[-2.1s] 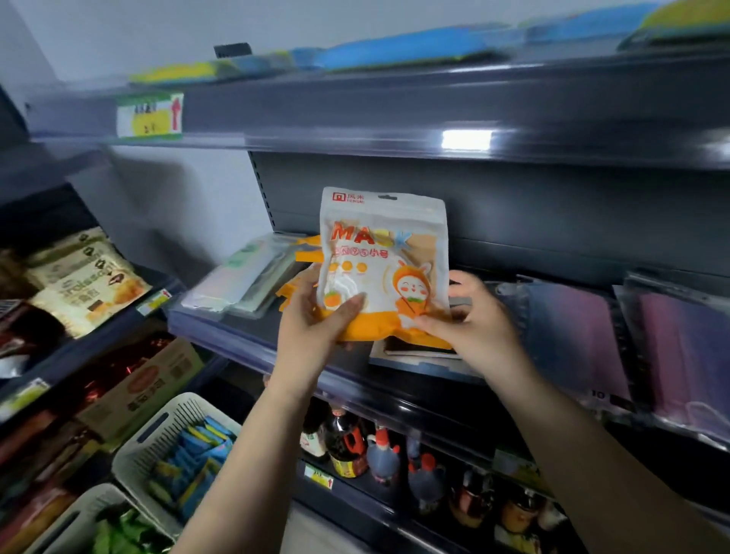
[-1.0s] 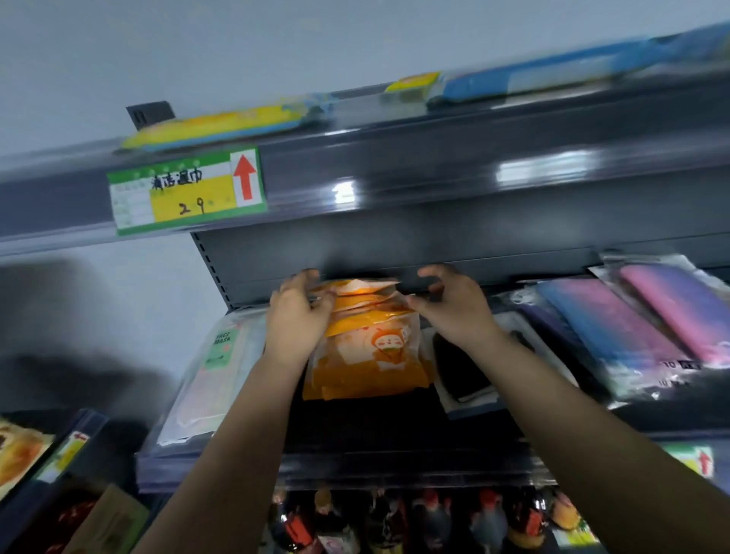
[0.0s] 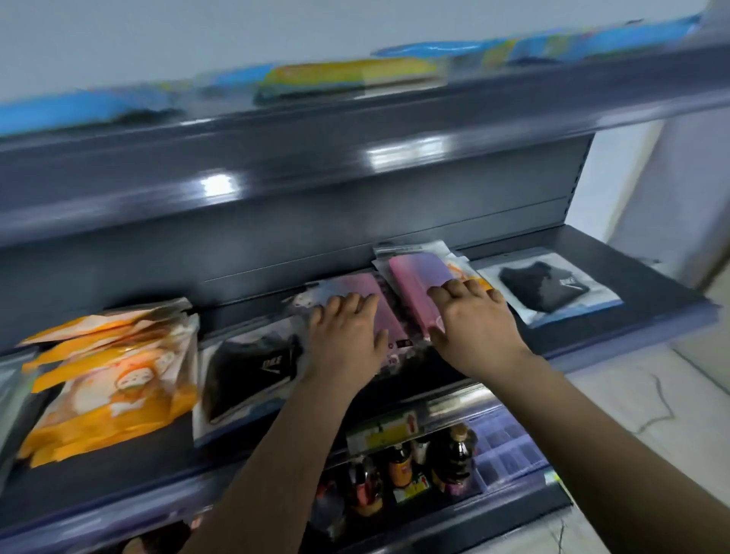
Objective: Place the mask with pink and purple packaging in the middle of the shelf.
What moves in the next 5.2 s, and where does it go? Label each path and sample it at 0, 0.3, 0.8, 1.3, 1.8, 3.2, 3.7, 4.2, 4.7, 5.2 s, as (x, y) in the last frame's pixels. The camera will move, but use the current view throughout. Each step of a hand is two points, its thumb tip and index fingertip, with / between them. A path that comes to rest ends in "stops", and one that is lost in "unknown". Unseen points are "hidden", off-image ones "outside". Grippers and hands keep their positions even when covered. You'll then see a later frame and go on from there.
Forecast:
pink and purple mask pack: (422, 286) (422, 286) (422, 286) (452, 287) (443, 298) (407, 310) (347, 318) (327, 310) (358, 312) (358, 312)
black mask in white pack: (544, 287) (544, 287) (544, 287) (537, 286) (529, 286) (492, 261) (435, 259) (403, 272) (349, 265) (283, 325)
left hand: (388, 323)/(375, 287) (468, 327)/(454, 293) (489, 315)/(471, 286) (482, 314)/(487, 297) (483, 320)/(436, 300) (439, 341)/(403, 332) (344, 343)/(313, 330) (324, 334)/(314, 320) (274, 322)/(258, 314) (256, 371)/(217, 367)
right hand: (423, 322)/(427, 285) (513, 327)/(511, 290) (552, 307)/(550, 284) (559, 292)/(558, 277) (563, 296)/(576, 264) (553, 268)/(547, 248) (491, 275)/(483, 257) (449, 291)/(445, 274) (396, 272)/(396, 259) (313, 335)/(315, 291)

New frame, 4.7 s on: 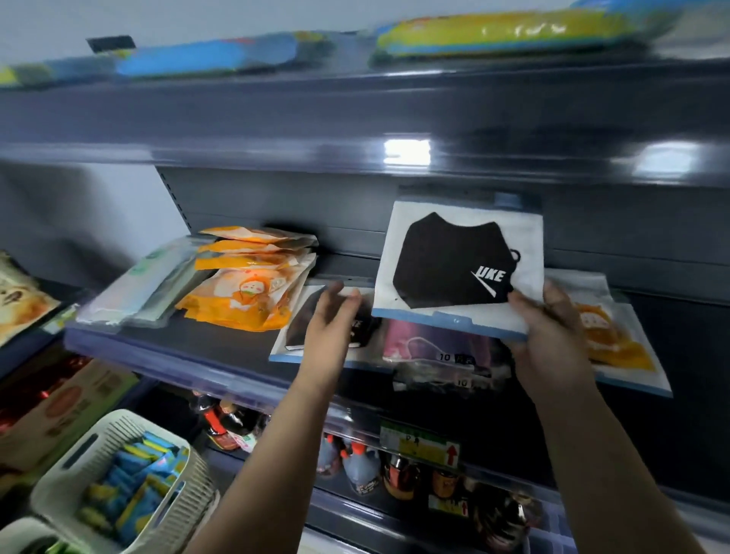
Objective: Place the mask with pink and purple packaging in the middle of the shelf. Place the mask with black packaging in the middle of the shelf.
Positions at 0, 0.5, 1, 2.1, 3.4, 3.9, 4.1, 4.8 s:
black mask in white pack: (459, 263) (368, 296) (335, 320) (321, 324) stops
orange and white cartoon mask pack: (599, 329) (599, 329) (599, 329) (599, 329) (583, 312) (648, 326) (684, 335) outside
black mask in white pack: hidden hidden hidden hidden hidden (552, 316) (569, 321) (636, 367)
left hand: (356, 291)/(349, 278) (327, 327)/(304, 308) (302, 345)/(293, 310) (354, 342)/(353, 303) (598, 364)/(577, 318) (634, 368)/(600, 324) (614, 377)/(570, 323) (647, 400)/(581, 343)
right hand: (507, 293)/(511, 278) (387, 318)/(410, 277) (318, 348)/(333, 318) (402, 320)/(418, 292) (643, 359)/(642, 348) (678, 335)/(673, 342) outside/(725, 343) outside

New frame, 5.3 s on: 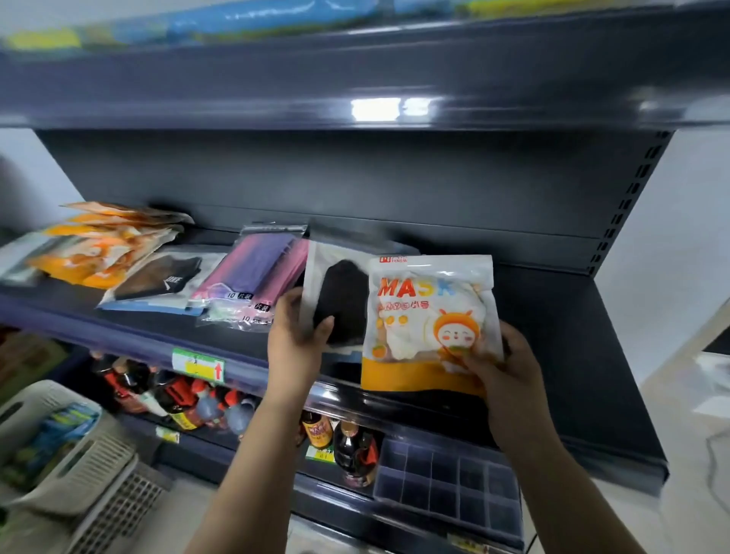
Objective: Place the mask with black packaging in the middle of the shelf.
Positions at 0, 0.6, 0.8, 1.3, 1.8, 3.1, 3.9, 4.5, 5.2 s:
orange and white cartoon mask pack: (431, 326) (290, 304) (217, 309) (96, 331) (79, 299) (130, 199) (140, 203) (147, 205) (147, 205)
black mask in white pack: (348, 299) (169, 317) (87, 330) outside outside outside (61, 230) (164, 265) (165, 275)
left hand: (330, 319)/(313, 295) (123, 354)/(98, 329) (25, 375)/outside outside outside outside (0, 249)/outside (109, 284)/(103, 262) (130, 280)/(126, 258)
right hand: (453, 349)/(471, 320) (307, 333)/(323, 294) (226, 340)/(242, 300) (80, 366)/(102, 324) (57, 321)/(75, 286) (113, 198)/(119, 189) (75, 245)/(91, 213) (177, 273)/(193, 250) (164, 280)/(187, 262)

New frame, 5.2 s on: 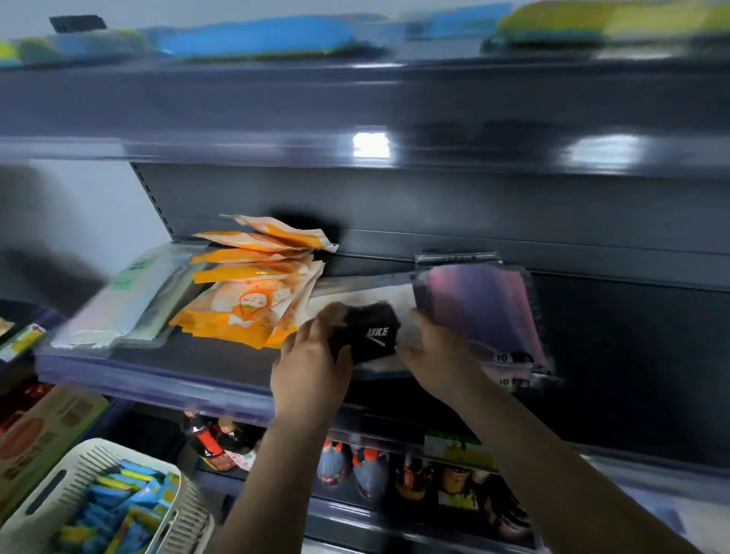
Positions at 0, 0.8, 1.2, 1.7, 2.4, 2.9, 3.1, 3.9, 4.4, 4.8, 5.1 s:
pink and purple mask pack: (479, 311) (471, 306) (467, 307) (464, 307) (463, 313) (497, 307) (523, 309) (691, 312) (700, 327) (700, 338) (713, 308)
black mask in white pack: (363, 326) (349, 333) stops
left hand: (344, 340)/(324, 309) (474, 334)/(457, 305) (510, 342)/(479, 308) (519, 356)/(492, 330) (473, 332)/(484, 322) (493, 338)/(458, 295) (530, 342)/(491, 297) outside/(727, 275) outside outside/(714, 312) outside
right hand: (396, 339)/(404, 310) (512, 316)/(512, 293) (526, 326)/(531, 310) (499, 330)/(497, 319) (494, 312)/(489, 322) (542, 348)/(573, 280) (581, 363)/(622, 280) outside outside outside outside

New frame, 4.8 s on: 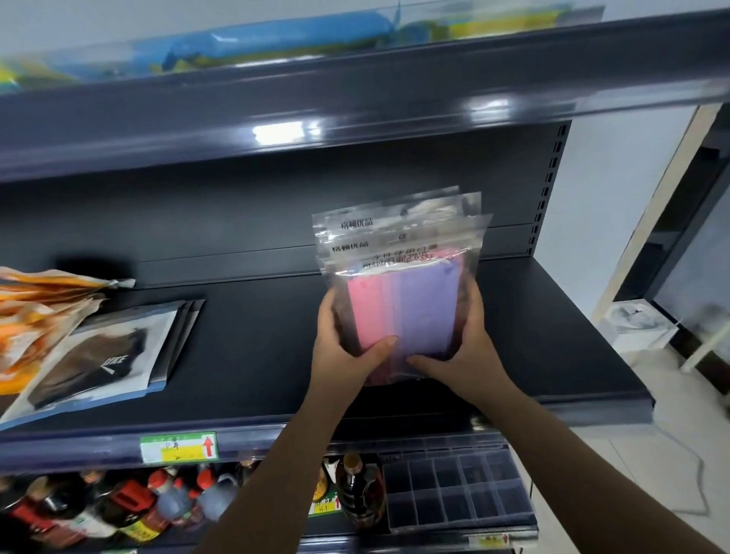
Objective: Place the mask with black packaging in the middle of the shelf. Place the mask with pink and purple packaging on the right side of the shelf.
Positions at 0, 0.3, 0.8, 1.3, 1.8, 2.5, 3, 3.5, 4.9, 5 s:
pink and purple mask pack: (405, 303) (410, 276) (417, 291) (432, 287) (462, 296) (465, 295) (441, 289) stops
black mask in white pack: (91, 364) (91, 364) (91, 364) (91, 364) (91, 364) (91, 364) (91, 364) (108, 361) (194, 331) (206, 329)
left hand: (398, 342)/(343, 280) (402, 313)/(350, 269) (390, 335)/(349, 287) (402, 323)/(372, 283) (432, 296)/(414, 281) (428, 291)/(405, 275) (246, 331)/(227, 303) (101, 376)/(86, 349) (147, 350)/(131, 340) (159, 348)/(148, 335)
right hand: (404, 359)/(458, 272) (415, 329)/(469, 250) (423, 343)/(468, 264) (436, 336)/(479, 264) (476, 310)/(517, 257) (487, 295)/(505, 275) (290, 327)/(297, 281) (142, 367)/(163, 326) (216, 349)/(231, 321) (232, 351)/(244, 320)

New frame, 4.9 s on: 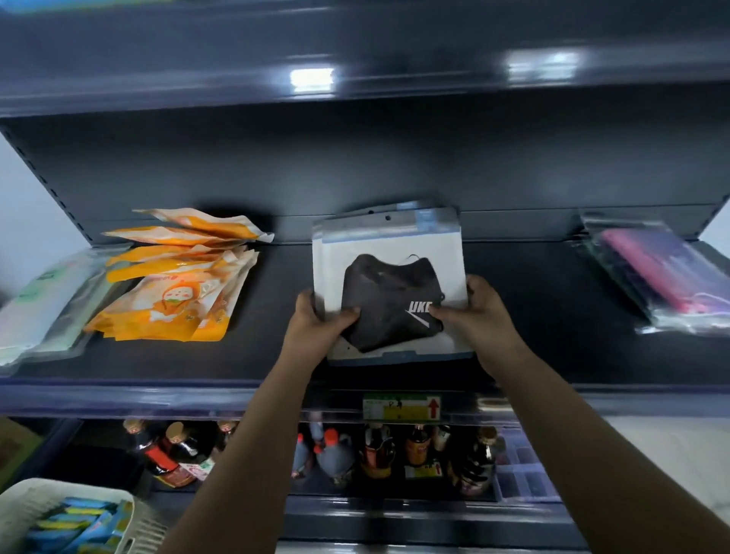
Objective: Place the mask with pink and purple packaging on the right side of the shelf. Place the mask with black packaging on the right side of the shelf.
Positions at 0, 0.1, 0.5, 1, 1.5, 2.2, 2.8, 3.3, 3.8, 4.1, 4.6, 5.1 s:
orange and white cartoon mask pack: (208, 223) (208, 223) (208, 223) (208, 223) (208, 223) (208, 223) (208, 223) (208, 223) (208, 223) (208, 223) (208, 223) (226, 228)
black mask in white pack: (391, 291) (407, 291) (441, 280) (439, 279) (440, 265) (470, 266) (484, 281) (491, 282) stops
left hand: (362, 307)/(331, 296) (377, 306)/(350, 292) (401, 302)/(375, 252) (411, 294)/(387, 246) (417, 286)/(394, 237) (452, 289)/(437, 272) (485, 294)/(458, 287) (458, 295)/(426, 262) (319, 332)/(289, 294) (206, 310)/(176, 277) (102, 242)/(96, 211) (123, 219)/(137, 229)
right hand: (428, 311)/(442, 284) (448, 315)/(462, 284) (478, 305)/(513, 236) (474, 303)/(509, 245) (475, 294)/(514, 232) (510, 300)/(532, 272) (536, 305)/(562, 286) (506, 299)/(516, 251) (368, 313)/(366, 259) (263, 298)/(269, 241) (211, 233)/(235, 196) (238, 199)/(240, 215)

